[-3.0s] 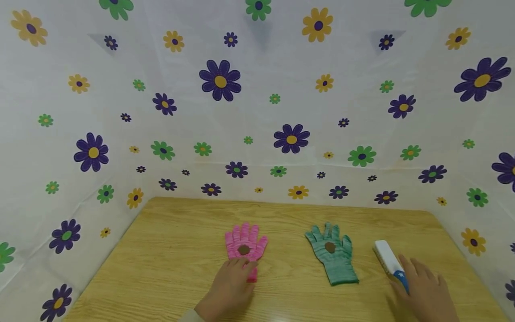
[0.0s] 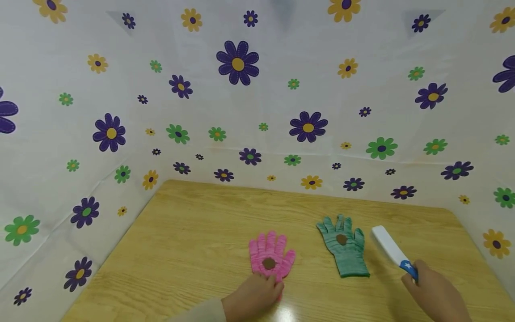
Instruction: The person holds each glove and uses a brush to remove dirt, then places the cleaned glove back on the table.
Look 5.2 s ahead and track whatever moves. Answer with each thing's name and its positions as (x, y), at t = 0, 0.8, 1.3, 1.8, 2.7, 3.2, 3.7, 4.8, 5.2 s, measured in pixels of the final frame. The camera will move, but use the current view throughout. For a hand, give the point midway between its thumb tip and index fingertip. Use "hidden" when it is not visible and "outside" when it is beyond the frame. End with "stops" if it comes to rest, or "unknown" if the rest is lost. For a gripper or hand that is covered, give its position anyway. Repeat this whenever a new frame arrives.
pink knit glove: (270, 262) (277, 271) stops
white brush with blue handle: (405, 264) (363, 265) (327, 269) (313, 265) (298, 274) (302, 266) (309, 260) (299, 270) (301, 266)
left hand: (264, 281) (254, 280) (256, 289) (248, 273) (252, 280) (252, 280) (253, 284) stops
right hand: (391, 270) (353, 270) (319, 270) (307, 266) (288, 268) (290, 264) (295, 258) (289, 261) (290, 259)

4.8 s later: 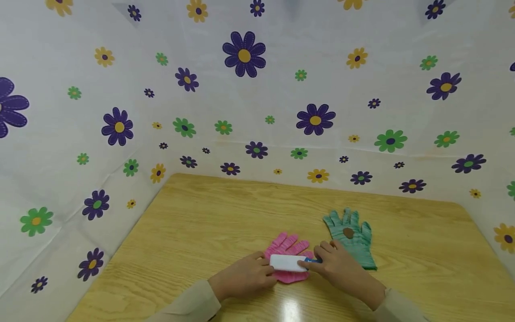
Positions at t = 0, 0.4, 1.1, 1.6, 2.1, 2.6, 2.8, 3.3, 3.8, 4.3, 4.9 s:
white brush with blue handle: (306, 263) (307, 259) (306, 260) (312, 255) (312, 250) (310, 258) (312, 256) (310, 253) (308, 249) (307, 263) (312, 250)

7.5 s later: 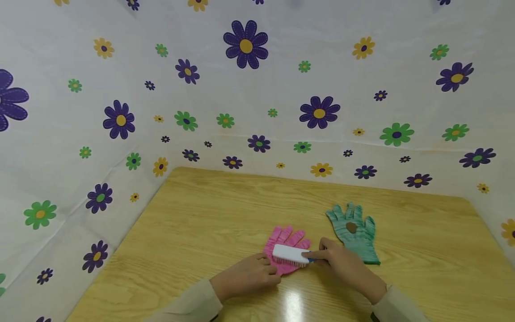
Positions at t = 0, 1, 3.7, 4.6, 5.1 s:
pink knit glove: (285, 252) (284, 254) (285, 256) (292, 244) (286, 252)
white brush with blue handle: (308, 257) (306, 259) (307, 255) (358, 242) (369, 235)
brown dirt patch: hidden (283, 237) (290, 216) stops
left hand: (266, 275) (265, 275) (266, 279) (275, 241) (254, 246)
right hand: (297, 252) (297, 251) (299, 246) (346, 241) (357, 234)

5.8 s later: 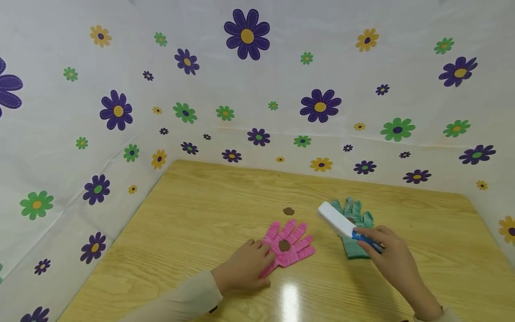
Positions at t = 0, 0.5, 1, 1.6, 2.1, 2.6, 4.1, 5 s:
pink knit glove: (284, 246) (285, 249) (288, 254) (288, 254) (291, 256) (287, 261) (286, 258) (282, 250)
white brush with blue handle: (353, 233) (340, 235) (340, 238) (342, 239) (336, 244) (311, 263) (312, 263) (320, 253)
brown dirt patch: (284, 245) (284, 248) (288, 253) (288, 253) (290, 256) hidden hidden (284, 249)
left hand: (261, 264) (262, 264) (267, 267) (273, 276) (274, 268) (265, 270) (259, 266) (261, 264)
right hand: (342, 232) (329, 235) (330, 236) (331, 238) (326, 243) (303, 258) (305, 259) (311, 250)

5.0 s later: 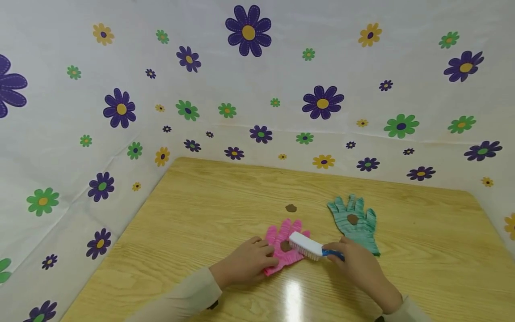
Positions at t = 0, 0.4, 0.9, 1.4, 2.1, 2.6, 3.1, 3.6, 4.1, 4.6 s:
white brush with blue handle: (322, 250) (311, 256) (315, 250) (332, 229) (322, 245) (318, 241) (319, 240) (321, 240) (324, 235) (332, 223)
brown dirt patch: (286, 246) (286, 247) (285, 248) (285, 249) (285, 249) (285, 249) (293, 238) (300, 227) (307, 216) (307, 217)
right hand: (313, 247) (304, 254) (307, 247) (320, 231) (312, 245) (306, 243) unknown

